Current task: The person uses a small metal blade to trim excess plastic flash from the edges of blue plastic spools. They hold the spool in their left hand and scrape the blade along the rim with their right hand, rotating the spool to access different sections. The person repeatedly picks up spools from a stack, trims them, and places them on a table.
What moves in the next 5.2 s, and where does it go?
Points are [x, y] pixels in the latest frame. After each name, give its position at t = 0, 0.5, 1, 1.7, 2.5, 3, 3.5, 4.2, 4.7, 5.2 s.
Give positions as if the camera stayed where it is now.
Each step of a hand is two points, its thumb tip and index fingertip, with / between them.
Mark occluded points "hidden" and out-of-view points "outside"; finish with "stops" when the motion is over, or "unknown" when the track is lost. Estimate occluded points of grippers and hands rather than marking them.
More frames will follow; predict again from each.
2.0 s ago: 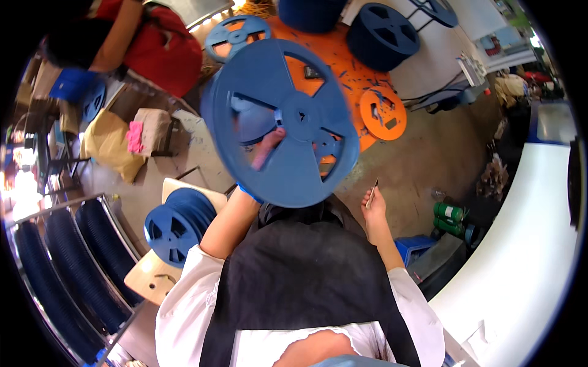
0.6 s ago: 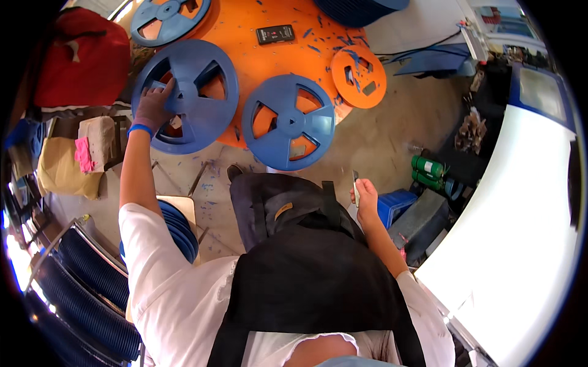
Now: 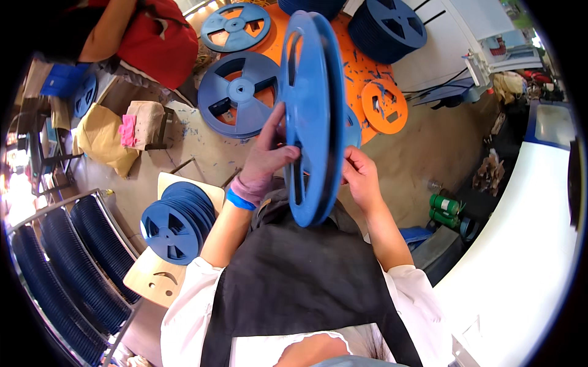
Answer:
small metal blade: [356, 191] [328, 180] [322, 223] [320, 228] [324, 241] [318, 240] [329, 210] [324, 206] [328, 217] [322, 233]
blue plastic spool: [308, 119] [322, 142] [321, 167] [313, 163] [310, 167] [308, 168] [307, 168] [312, 169] [321, 176] [325, 176]
left hand: [296, 150]/[281, 107] [313, 185]/[290, 127] [314, 211]/[295, 145] [307, 209]/[283, 140] [305, 212]/[279, 143] [302, 212]/[276, 146] [303, 211]/[280, 148] [304, 213]/[282, 147] [311, 221]/[294, 154] [313, 222]/[296, 153]
right hand: [338, 157]/[336, 162] [329, 185]/[331, 166] [324, 222]/[325, 222] [326, 226]/[328, 225] [325, 241]/[331, 240] [329, 232]/[332, 228] [333, 218]/[337, 205] [336, 208]/[337, 195] [338, 210]/[340, 206] [328, 232]/[331, 231]

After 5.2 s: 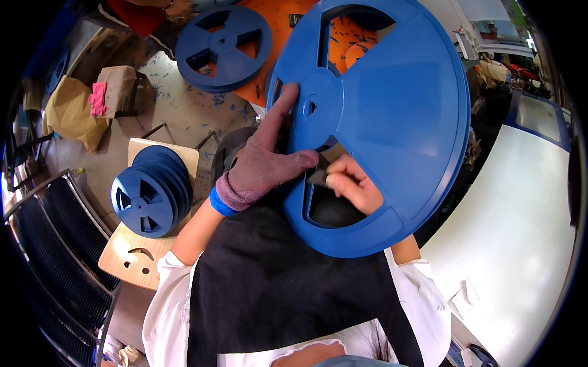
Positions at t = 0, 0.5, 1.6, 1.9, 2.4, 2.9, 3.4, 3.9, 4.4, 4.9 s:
small metal blade: [319, 180] [319, 188] [372, 44] outside [323, 102] [331, 118] [338, 114] [327, 10] [315, 48] [362, 149]
blue plastic spool: [329, 110] [328, 110] [278, 84] [275, 77] [255, 80] [273, 91] [261, 87] [321, 105] [319, 106] [322, 74]
left hand: [314, 163]/[293, 90] [312, 162]/[291, 90] [220, 106]/[295, 116] [215, 106]/[292, 111] [202, 117]/[278, 118] [222, 127]/[293, 130] [195, 124]/[284, 121] [239, 104]/[319, 140] [241, 115]/[323, 137] [315, 87]/[307, 68]
right hand: [327, 179]/[329, 178] [326, 187]/[327, 185] [394, 56]/[401, 49] [392, 13]/[399, 3] [344, 108]/[346, 103] [361, 127]/[357, 123] [366, 121]/[365, 115] [335, 16]/[324, 13] [326, 51]/[322, 49] [362, 146]/[359, 147]

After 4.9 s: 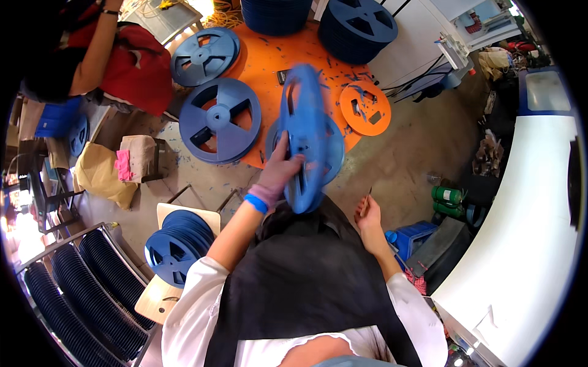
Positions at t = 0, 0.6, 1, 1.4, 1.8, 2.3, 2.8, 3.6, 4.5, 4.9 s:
small metal blade: [368, 195] [377, 201] [369, 197] [355, 201] [292, 175] [241, 209] [253, 227] [258, 260] [263, 269] [265, 266]
blue plastic spool: [219, 117] [219, 117] [220, 119] [217, 131] [200, 145] hidden hidden hidden hidden hidden
left hand: [299, 157]/[292, 135] [291, 150]/[282, 129] [213, 137]/[217, 103] [215, 147]/[212, 113] [219, 168]/[219, 143] unknown
right hand: [368, 193]/[365, 195] [378, 193]/[376, 195] [369, 188]/[368, 190] [356, 190]/[354, 192] [298, 178]/[297, 179] [248, 212]/[259, 207] [262, 229]/[272, 225] [264, 259]/[277, 254] [270, 271]/[282, 266] [270, 271]/[284, 266]

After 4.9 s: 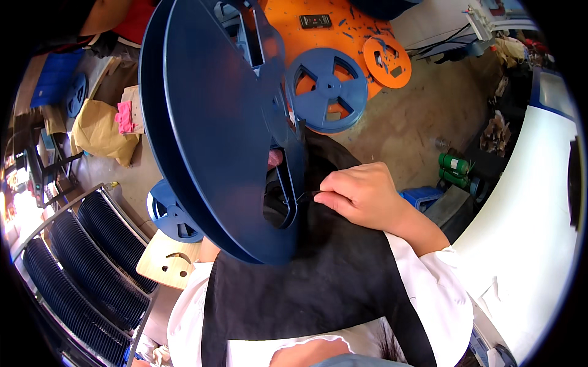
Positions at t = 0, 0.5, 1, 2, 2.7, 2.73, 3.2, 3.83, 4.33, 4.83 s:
small metal blade: [308, 195] [300, 195] [292, 172] [298, 154] [303, 164] [302, 160] [306, 184] [305, 185] [340, 108] [314, 116]
blue plastic spool: hidden hidden hidden hidden hidden hidden hidden hidden [224, 93] [234, 115]
right hand: [314, 200]/[330, 194] [312, 195]/[326, 191] [306, 171]/[318, 167] [309, 159]/[326, 156] [313, 173]/[326, 166] [313, 169]/[325, 162] [317, 185]/[331, 179] [315, 185]/[329, 179] [353, 113]/[357, 108] [341, 116]/[337, 114]

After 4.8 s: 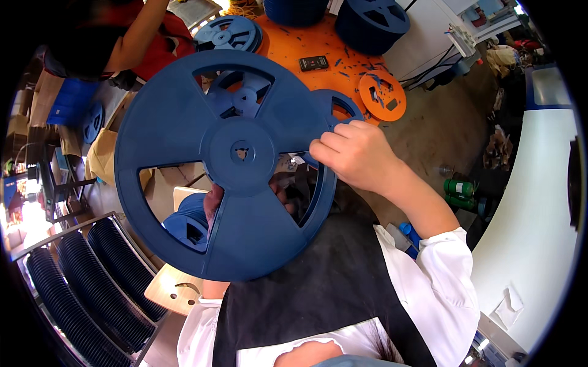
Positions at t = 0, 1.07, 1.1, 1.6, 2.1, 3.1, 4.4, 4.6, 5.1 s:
small metal blade: [303, 152] [284, 71] [281, 68] [288, 84] [383, 161] [390, 185] [296, 165] [300, 179] [308, 226]
blue plastic spool: [237, 154] [280, 156] [284, 156] [295, 159] [312, 104] [328, 126] stops
blue plastic spool: [243, 99] [243, 99] [243, 99] [243, 99] [243, 99] [244, 98] [268, 104] [269, 120] [276, 122]
left hand: [204, 184]/[263, 171] [227, 173]/[294, 180] [229, 174]/[296, 182] [243, 172]/[307, 180] [310, 117]/[297, 100] [237, 118]/[241, 90] [281, 161]/[290, 136] [285, 171]/[293, 143] [289, 186]/[300, 148]
right hand: [328, 151]/[323, 149] [289, 78]/[286, 82] [287, 74]/[283, 78] [294, 88]/[289, 92] [382, 161]/[381, 165] [387, 178]/[387, 181] [306, 169]/[317, 162] [309, 184]/[318, 179] [313, 223]/[323, 217]

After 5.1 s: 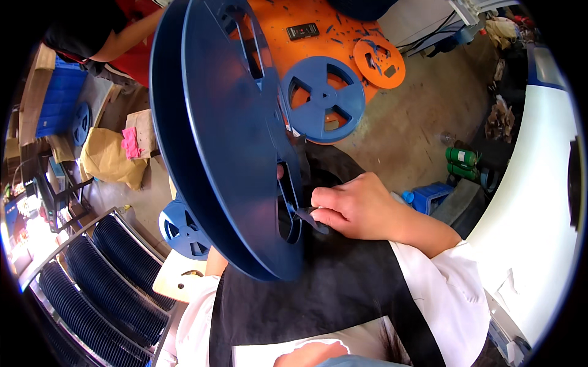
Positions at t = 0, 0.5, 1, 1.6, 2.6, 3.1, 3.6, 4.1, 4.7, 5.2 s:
small metal blade: [308, 217] [298, 195] [306, 192] [290, 169] [294, 166] [303, 173] [350, 112] [297, 128] [277, 79] [259, 39]
blue plastic spool: [254, 124] [251, 128] [252, 122] [249, 123] [255, 125] [265, 130] [216, 119] [227, 140] [220, 141] [265, 133]
left hand: [283, 181]/[294, 132] [270, 179]/[284, 134] [268, 177]/[289, 136] [266, 169]/[282, 135] [274, 169]/[286, 133] [285, 180]/[293, 142] [192, 163]/[252, 128] [197, 181]/[263, 157] [189, 196]/[254, 159] [217, 169]/[284, 168]
right hand: [313, 213]/[324, 206] [307, 197]/[323, 190] [316, 196]/[324, 188] [311, 156]/[318, 167] [306, 172]/[318, 161] [316, 179]/[327, 178] [354, 122]/[357, 118] [325, 126]/[321, 124] [344, 117]/[345, 116] [271, 42]/[263, 53]

